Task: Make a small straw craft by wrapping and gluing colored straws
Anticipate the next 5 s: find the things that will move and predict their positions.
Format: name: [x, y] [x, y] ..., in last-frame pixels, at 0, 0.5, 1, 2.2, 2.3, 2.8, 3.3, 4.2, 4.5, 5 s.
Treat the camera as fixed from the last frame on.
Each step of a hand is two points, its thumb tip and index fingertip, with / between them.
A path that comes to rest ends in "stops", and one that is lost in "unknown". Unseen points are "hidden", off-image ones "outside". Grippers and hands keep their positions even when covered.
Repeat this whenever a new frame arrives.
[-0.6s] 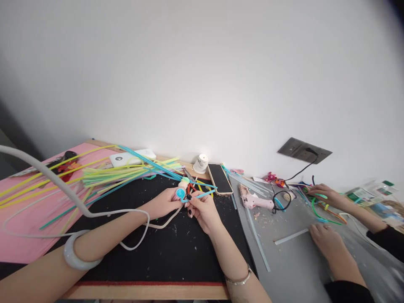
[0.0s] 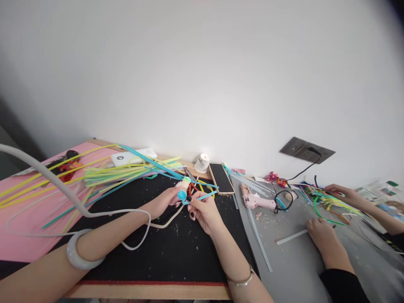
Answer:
pink folded straw craft piece: [177, 200] [172, 192] [180, 200] [175, 204] [175, 204] [175, 204] [178, 206] [177, 204] [177, 200] [179, 201]
blue straw coiled into a spiral: [182, 196] [188, 193] [187, 193] [180, 203] [181, 202] [180, 202] [183, 206] [181, 201] stops
left hand: [183, 183]/[176, 202] [188, 190]/[170, 200] [185, 188]/[176, 204] [185, 189]/[179, 209] [184, 188]/[180, 209] [185, 188]/[179, 209] [187, 196]/[177, 205] [183, 191]/[180, 200] [185, 186]/[178, 204] [188, 188]/[182, 207]
right hand: [189, 197]/[193, 201] [196, 194]/[200, 199] [197, 196]/[200, 198] [189, 200]/[192, 202] [189, 200]/[193, 202] [188, 201]/[191, 204] [188, 201]/[191, 202] [191, 204]/[187, 190] [193, 203]/[189, 189] [191, 199]/[190, 189]

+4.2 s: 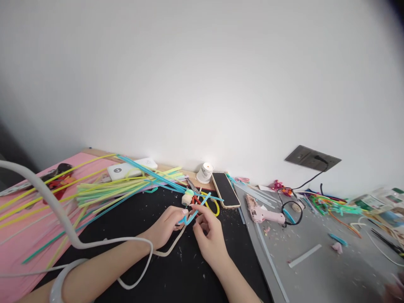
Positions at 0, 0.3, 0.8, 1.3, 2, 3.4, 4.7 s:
pink folded straw craft piece: [179, 225] [180, 221] [182, 222] [184, 214] [187, 203] [183, 199] [185, 209]
blue straw coiled into a spiral: [184, 221] [184, 219] [187, 220] [191, 218] [209, 210] [207, 212] [192, 207]
left hand: [186, 209]/[183, 219] [188, 204]/[181, 225] [192, 207]/[185, 228] unknown
right hand: [195, 224]/[191, 208] [197, 224]/[193, 207] [196, 219]/[194, 207] [205, 210]/[203, 206] [215, 205]/[215, 203] [213, 205]/[215, 203] [203, 208]/[204, 205]

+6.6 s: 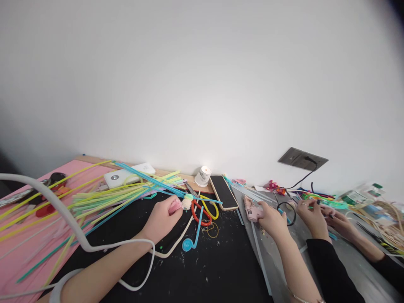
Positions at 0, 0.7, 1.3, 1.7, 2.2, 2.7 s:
pink hot glue gun: [254, 211] [255, 201] [209, 217] stops
right hand: [265, 219]/[258, 204] [247, 207]/[244, 202] [202, 226]/[198, 221] [201, 226]/[197, 221] [201, 227]/[196, 224] [202, 227]/[201, 231]

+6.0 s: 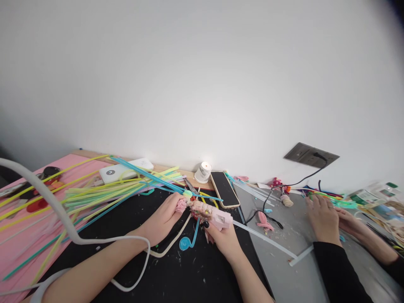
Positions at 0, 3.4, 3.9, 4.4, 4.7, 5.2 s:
left hand: [185, 206]/[188, 209] [183, 207]/[185, 211] [181, 205]/[183, 208] [190, 208]/[191, 205] [192, 211]/[189, 210] [187, 218]/[182, 214]

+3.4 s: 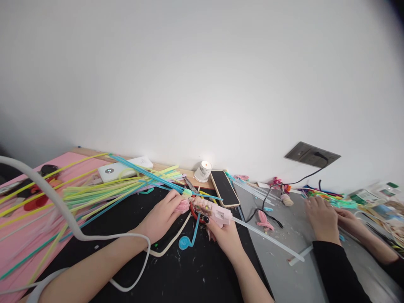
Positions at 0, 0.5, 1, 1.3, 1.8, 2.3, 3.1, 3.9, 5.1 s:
left hand: [183, 207]/[184, 210] [181, 204]/[183, 207] [190, 207]/[191, 205] [192, 210]/[189, 209] [186, 217]/[182, 213] [178, 223]/[174, 216] [178, 220]/[182, 211] [176, 222]/[179, 214] [182, 211]/[183, 210]

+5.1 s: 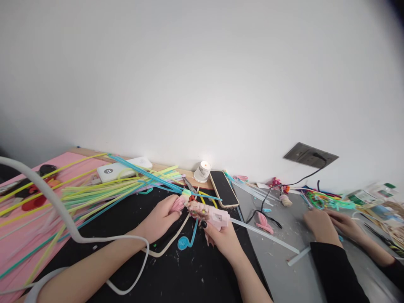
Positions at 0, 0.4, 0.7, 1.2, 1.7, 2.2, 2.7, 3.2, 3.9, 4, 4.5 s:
pink folded straw craft piece: [179, 204] [178, 204] [175, 201] [168, 195] [169, 194] [169, 195] [174, 198] [181, 206] [181, 209] stops
blue straw coiled into a spiral: [183, 243] [183, 243] [183, 243] [183, 243] [183, 243] [182, 244] [194, 223] [194, 207] [188, 212] [188, 212] [187, 215]
pink hot glue gun: [210, 214] [209, 214] [227, 204] [254, 211] [252, 215] [255, 221] stops
left hand: [180, 211]/[182, 210] [179, 214]/[181, 211] [178, 212]/[174, 209] [170, 199]/[168, 199] [171, 199]/[169, 200] [170, 200]/[169, 200] [176, 203]/[175, 204] [182, 209]/[188, 210] [182, 207]/[191, 213] [181, 206]/[191, 213] [183, 207]/[189, 217]
right hand: [201, 222]/[196, 218] [202, 221]/[198, 219] [217, 209]/[213, 206] [256, 221]/[256, 212] [259, 226]/[257, 213] [188, 248]/[185, 241] [199, 226]/[200, 224] [197, 211]/[200, 211] [190, 215]/[195, 219] [190, 215]/[195, 219] [188, 220]/[193, 222]

